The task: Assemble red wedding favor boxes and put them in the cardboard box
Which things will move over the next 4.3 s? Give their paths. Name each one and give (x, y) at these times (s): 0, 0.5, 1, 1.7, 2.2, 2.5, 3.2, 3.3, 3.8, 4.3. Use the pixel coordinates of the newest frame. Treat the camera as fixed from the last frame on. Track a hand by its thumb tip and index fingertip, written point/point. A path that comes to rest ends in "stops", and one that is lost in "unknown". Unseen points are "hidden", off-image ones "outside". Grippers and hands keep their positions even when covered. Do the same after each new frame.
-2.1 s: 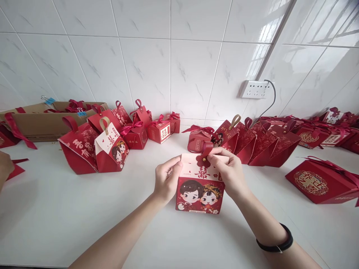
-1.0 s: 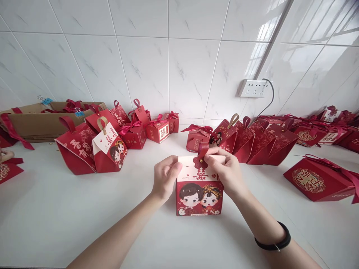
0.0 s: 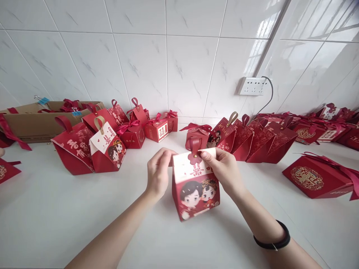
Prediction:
red favor box with cartoon couple: (196, 185) (251, 194) (218, 171) (199, 161) stops
red strap handle with flower end: (195, 150) (240, 139) (217, 124) (196, 120) stops
left hand: (171, 151)/(178, 161) (214, 192)/(224, 200) (205, 181)/(202, 178) (182, 157)/(189, 159) stops
right hand: (199, 151)/(200, 157) (222, 144)/(208, 145) (229, 139)/(210, 152) (208, 151)/(205, 147) stops

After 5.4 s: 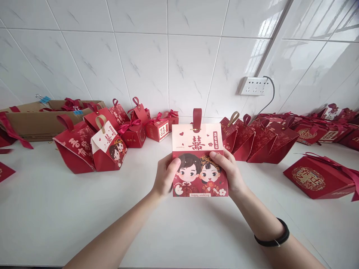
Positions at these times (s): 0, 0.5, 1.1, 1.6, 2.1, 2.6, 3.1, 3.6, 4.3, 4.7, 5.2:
red favor box with cartoon couple: (199, 161) (201, 160) (201, 164) (192, 156) (194, 156) (196, 156) (196, 155) (200, 155) (189, 152) (192, 158) (198, 149)
red strap handle with flower end: (197, 120) (197, 129) hidden hidden hidden hidden hidden hidden (215, 114) (193, 142) (210, 125)
left hand: (183, 156)/(190, 158) (186, 157)/(187, 166) (174, 151)/(188, 153) (195, 162)/(172, 134) (191, 165)/(183, 143) (196, 171)/(189, 152) (194, 172)/(189, 155) (196, 184)/(192, 158) (161, 166)/(182, 152) (173, 150)/(183, 149) (178, 155)/(176, 134)
right hand: (208, 151)/(205, 147) (208, 147)/(200, 151) (207, 150)/(202, 150) (200, 149)/(192, 153) (194, 160)/(185, 159) (196, 160)/(187, 158) (195, 161)/(185, 158) (201, 157)/(192, 160) (201, 158)/(199, 147) (194, 167)/(203, 146) (206, 144)/(200, 145)

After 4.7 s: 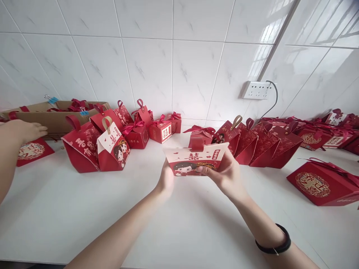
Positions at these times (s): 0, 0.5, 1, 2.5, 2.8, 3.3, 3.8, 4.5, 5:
red favor box with cartoon couple: (195, 160) (201, 152) (193, 157) (203, 151) (202, 150) (203, 150) (203, 151) (203, 151) (199, 150)
red strap handle with flower end: (197, 144) (213, 128) hidden hidden hidden hidden hidden hidden hidden
left hand: (177, 152)/(187, 151) (182, 157)/(180, 136) (200, 166)/(176, 136) (192, 167)/(190, 145) (189, 164)/(188, 142) (191, 166)/(190, 144) (193, 168)/(188, 145) (192, 168)/(188, 145) (196, 173)/(184, 145)
right hand: (197, 169)/(206, 149) (209, 147)/(203, 148) (205, 149)/(205, 142) (201, 161)/(208, 174) (192, 168)/(201, 172) (194, 168)/(201, 175) (194, 170)/(195, 171) (195, 169)/(193, 170) (191, 172)/(191, 164)

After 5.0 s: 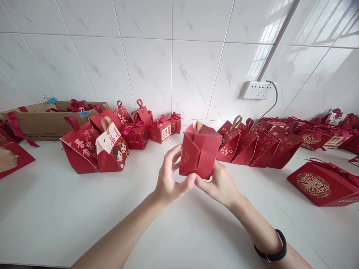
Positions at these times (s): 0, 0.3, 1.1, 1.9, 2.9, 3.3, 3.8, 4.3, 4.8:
red favor box with cartoon couple: (199, 151) (190, 140) (172, 153) (207, 147) (205, 159) (208, 183) (198, 190) (196, 183) (197, 184)
red strap handle with flower end: hidden (205, 107) (171, 124) (231, 118) (181, 150) (201, 152) (200, 151) (200, 152) (202, 154)
left hand: (196, 174)/(184, 145) (197, 166)/(182, 142) (154, 148)/(179, 150) (195, 166)/(190, 151) (187, 155)/(176, 168) (185, 163)/(201, 166) (193, 161)/(190, 152) (192, 169)/(198, 172) (193, 169)/(201, 160)
right hand: (191, 173)/(191, 165) (199, 169)/(197, 145) (186, 199)/(170, 195) (224, 149)/(240, 135) (196, 167)/(190, 165) (201, 170)/(198, 151) (202, 159)/(204, 155) (198, 161)/(201, 157) (204, 161)/(204, 164)

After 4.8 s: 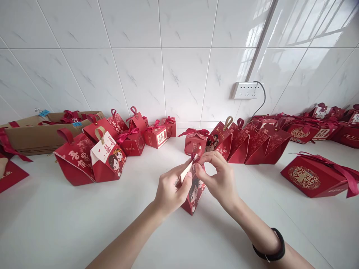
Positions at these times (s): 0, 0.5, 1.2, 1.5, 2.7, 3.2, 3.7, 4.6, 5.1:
red favor box with cartoon couple: (192, 187) (192, 187) (192, 184) (193, 184) (196, 194) (196, 203) (193, 208) (184, 202) (155, 223)
red strap handle with flower end: (196, 157) (197, 156) (199, 158) (205, 158) (207, 159) (215, 199) (218, 208) (198, 169) (205, 172)
left hand: (188, 173)/(196, 163) (189, 173)/(195, 164) (186, 170)/(191, 163) (188, 169)/(194, 161) (189, 172)/(190, 171) (191, 173)/(189, 169) (188, 171)/(184, 167) (163, 152)/(166, 148) (179, 160)/(188, 167)
right hand: (198, 164)/(198, 166) (196, 164)/(197, 162) (200, 158)/(199, 163) (209, 153)/(208, 153) (212, 152)/(206, 170) (202, 178)/(194, 175) (207, 182)/(195, 175) (208, 174)/(210, 177) (198, 168)/(195, 152)

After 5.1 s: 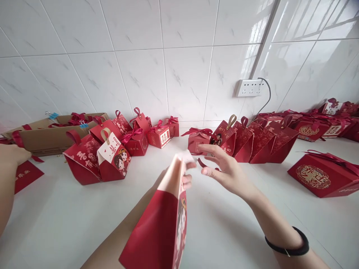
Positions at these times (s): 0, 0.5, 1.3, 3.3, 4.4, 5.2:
red favor box with cartoon couple: (160, 220) (192, 164) (157, 173) (122, 159) (187, 159) (188, 160)
left hand: (182, 159)/(191, 166) (169, 147)/(185, 156) (145, 164)/(148, 168) (77, 133)/(117, 139) (184, 161)/(173, 136) (178, 158)/(179, 139)
right hand: (200, 167)/(197, 151) (219, 143)/(219, 149) (173, 187)/(171, 184) (177, 172)/(177, 166) (191, 168)/(188, 148) (200, 164)/(204, 158)

